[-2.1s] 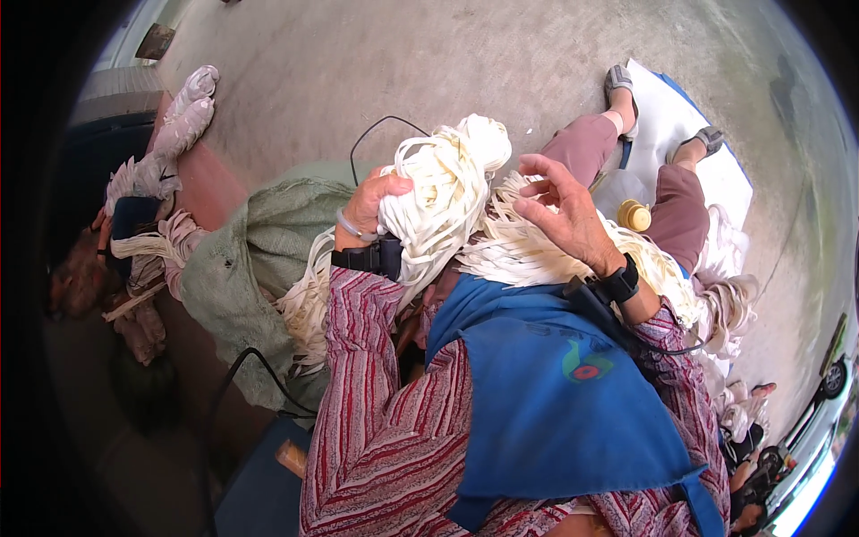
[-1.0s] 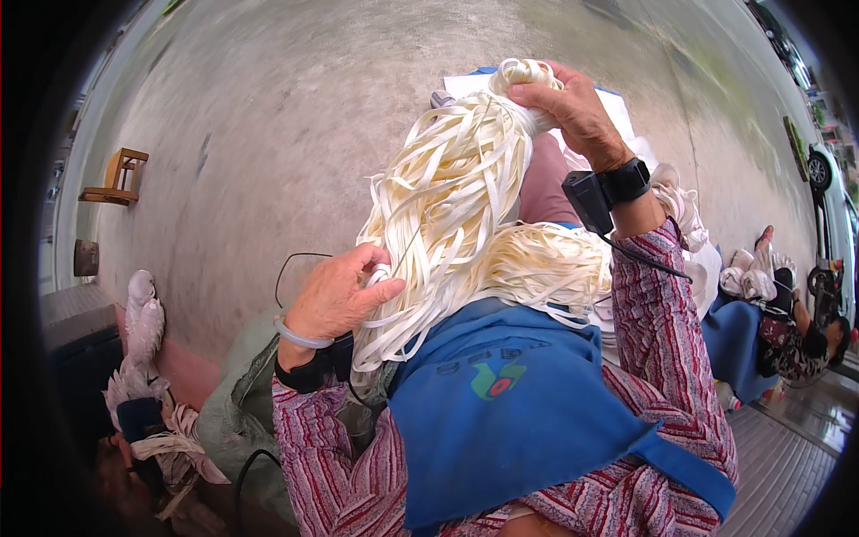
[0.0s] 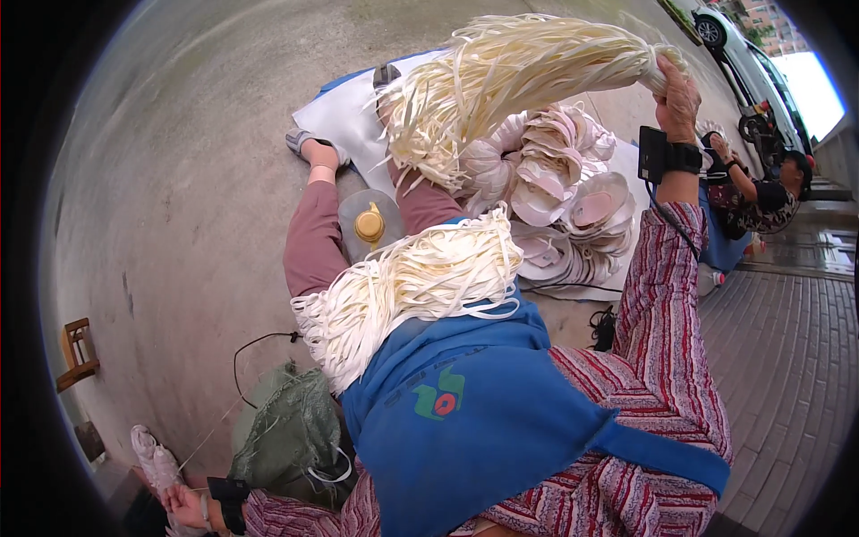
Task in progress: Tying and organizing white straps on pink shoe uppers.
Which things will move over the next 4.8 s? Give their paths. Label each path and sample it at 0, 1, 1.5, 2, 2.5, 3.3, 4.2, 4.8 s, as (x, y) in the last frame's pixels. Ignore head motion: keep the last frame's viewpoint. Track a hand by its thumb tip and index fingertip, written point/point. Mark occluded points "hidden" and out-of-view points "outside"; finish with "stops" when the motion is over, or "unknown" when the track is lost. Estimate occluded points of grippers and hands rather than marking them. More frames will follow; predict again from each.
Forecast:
tied bundle of white laces: (517, 70) (497, 135) (501, 159) (501, 159) (501, 159) (501, 159) hidden hidden
thin white string: (209, 435) (289, 536) hidden hidden hidden hidden hidden hidden
green woven sack: (289, 436) (289, 436) (289, 436) (314, 486) (307, 483) (298, 483) (289, 529) (287, 534)
left hand: (152, 441)/(148, 446) outside (287, 489)/(305, 491) outside outside outside (267, 512)/(268, 520) outside
right hand: (657, 61)/(661, 59) (551, 114)/(554, 103) (321, 246)/(321, 245) (337, 233)/(342, 233) (324, 241)/(329, 241) (320, 302)/(322, 302) (313, 477)/(293, 482) (284, 507)/(275, 488)

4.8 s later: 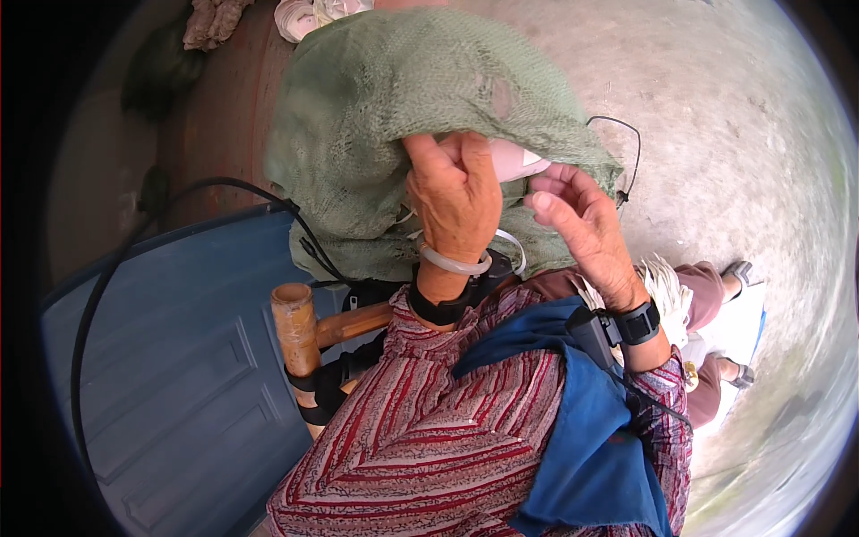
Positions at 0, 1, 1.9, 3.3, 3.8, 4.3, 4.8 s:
green woven sack: (416, 101) (403, 103) (376, 126) (376, 126) (546, 160) (540, 150) (536, 159)
tied bundle of pink shoe uppers: (513, 158) (472, 225) (499, 113) (477, 102) (475, 114) (460, 116) (454, 126)
left hand: (482, 126)/(446, 109) (348, 147)/(346, 136) (455, 149)/(434, 145) (459, 96)/(439, 102) (466, 129)/(441, 115) (466, 158)/(423, 143) (427, 151)/(413, 136)
right hand: (536, 205)/(542, 173) (553, 249)/(539, 222) (600, 103)/(572, 96) (494, 202)/(479, 169) (525, 226)/(524, 213) (516, 188)/(540, 170) (544, 173)/(552, 174)

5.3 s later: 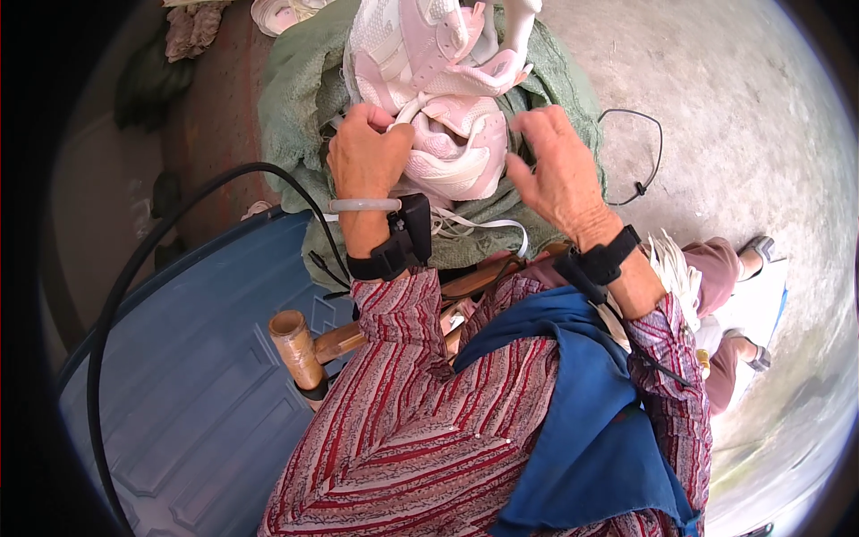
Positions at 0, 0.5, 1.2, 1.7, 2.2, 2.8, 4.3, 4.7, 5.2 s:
green woven sack: (530, 107) (307, 104) (307, 104) (316, 97) (329, 77) (320, 80) (351, 32) (371, 10) (348, 52)
tied bundle of pink shoe uppers: (440, 94) (451, 87) (450, 90) (461, 95) (461, 94) (461, 84) (557, 89) (556, 93) (549, 90)
left hand: (397, 129)/(383, 127) (449, 125)/(402, 122) (422, 116)/(399, 93) (378, 129)/(368, 123) (301, 117)/(313, 115) (430, 78)/(366, 74) (370, 44)/(383, 51) (326, 58)/(332, 48) (401, 71)/(365, 76)
right hand: (515, 167)/(519, 131) (470, 194)/(476, 164) (483, 221)/(496, 203) (540, 163)/(550, 146) (535, 169)/(548, 147) (508, 214)/(525, 170) (676, 126)/(667, 118) (681, 99)/(669, 99) (578, 172)/(599, 139)

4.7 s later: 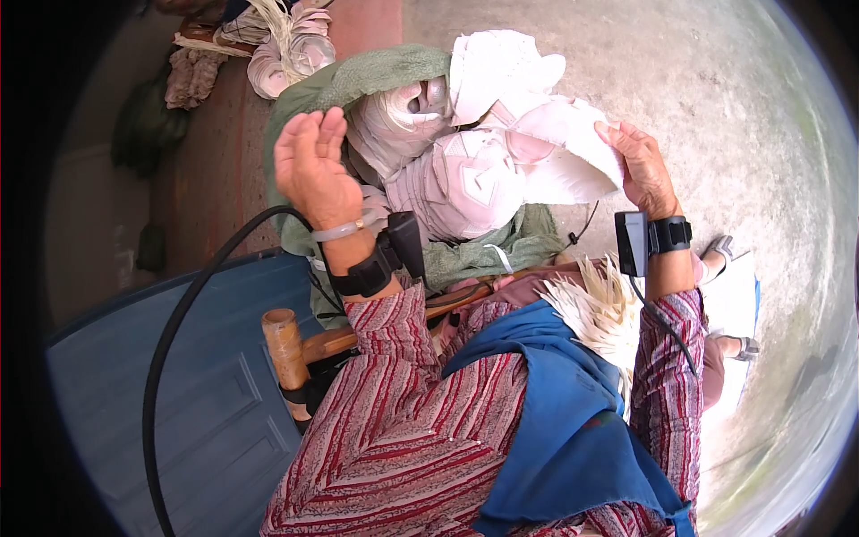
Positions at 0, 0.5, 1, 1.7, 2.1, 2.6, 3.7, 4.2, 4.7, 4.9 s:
green woven sack: (349, 81) (328, 117) (316, 117) (280, 142) (466, 151) (431, 149) (427, 137) (407, 147) stops
tied bundle of pink shoe uppers: (499, 141) (487, 136) (483, 136) (569, 192) (736, 342) (755, 439) (722, 385) (729, 376) stops
tied bundle of pink shoe uppers: (400, 124) (400, 124) (400, 124) (400, 124) (400, 124) (400, 124) (400, 124) (400, 124) (415, 242) (415, 242)
left hand: (314, 120)/(318, 112) (372, 134)/(342, 140) (361, 121)/(356, 128) (342, 127)/(361, 108) (445, 138)/(442, 134) (421, 130)/(410, 129) (352, 134)/(343, 136) (350, 206)/(340, 210) (352, 188)/(344, 190) (347, 195)/(340, 197)
right hand: (603, 124)/(595, 127) (517, 198)/(531, 169) (472, 200)/(488, 177) (788, 338)/(785, 291) (803, 434)/(808, 414) (748, 443)/(747, 438) (696, 435)/(688, 429) (707, 443)/(712, 442) unknown

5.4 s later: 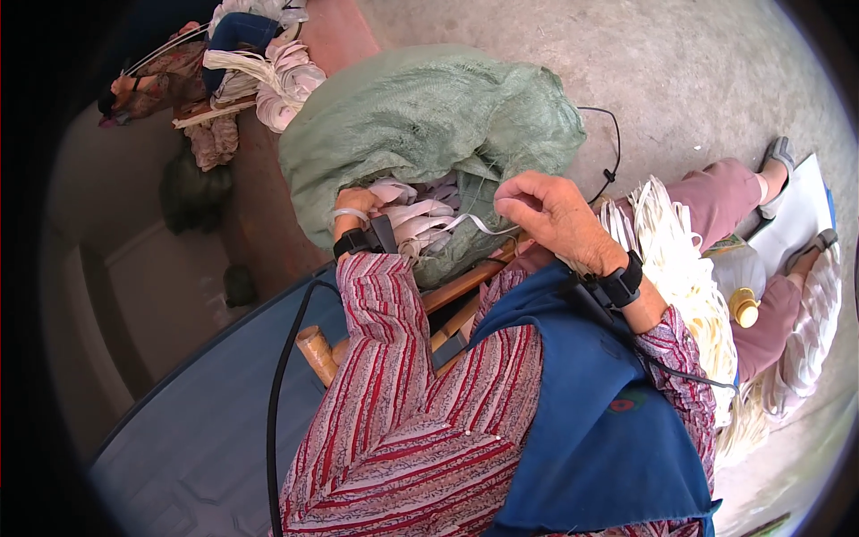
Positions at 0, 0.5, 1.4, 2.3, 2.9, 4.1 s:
tied bundle of pink shoe uppers: (416, 215) (424, 209) (443, 207) (465, 181) (431, 201) (441, 166)
left hand: (376, 199)/(375, 198) (386, 188)/(385, 185) (385, 176)/(389, 178) (440, 147)/(440, 148) (457, 151)/(453, 159) (487, 150)/(476, 149)
right hand: (506, 212)/(506, 205) (469, 233)/(467, 224) (494, 226)/(498, 208) (537, 171)/(543, 165) (493, 217)/(472, 178) (538, 193)/(541, 190)

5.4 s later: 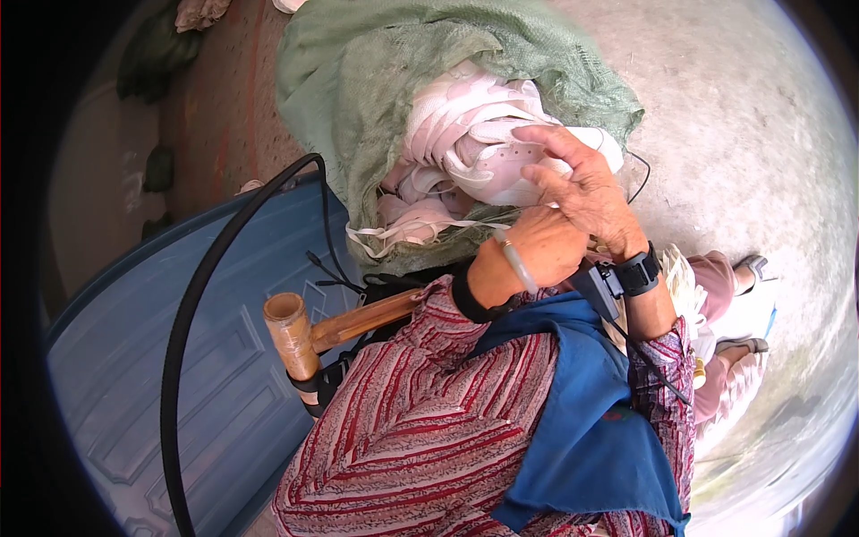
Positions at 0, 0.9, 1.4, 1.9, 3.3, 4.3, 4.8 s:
green woven sack: (403, 67) (446, 64) (459, 57) (483, 30) (427, 74) (484, 87) (484, 87)
tied bundle of pink shoe uppers: (483, 141) (486, 151) (479, 151) (497, 144) (652, 165) (665, 170) (684, 178)
left hand: (579, 243)/(590, 228) (386, 106)/(380, 111) (390, 105)/(368, 118) (427, 86)/(386, 75) (478, 144)/(462, 135) (522, 170)/(514, 166) (613, 100)/(608, 90)
right hand: (528, 176)/(526, 136) (512, 207)/(513, 167) (531, 201)/(532, 150) (560, 231)/(563, 200) (743, 298)/(735, 281) (725, 280)/(720, 268) (743, 267)/(728, 255)

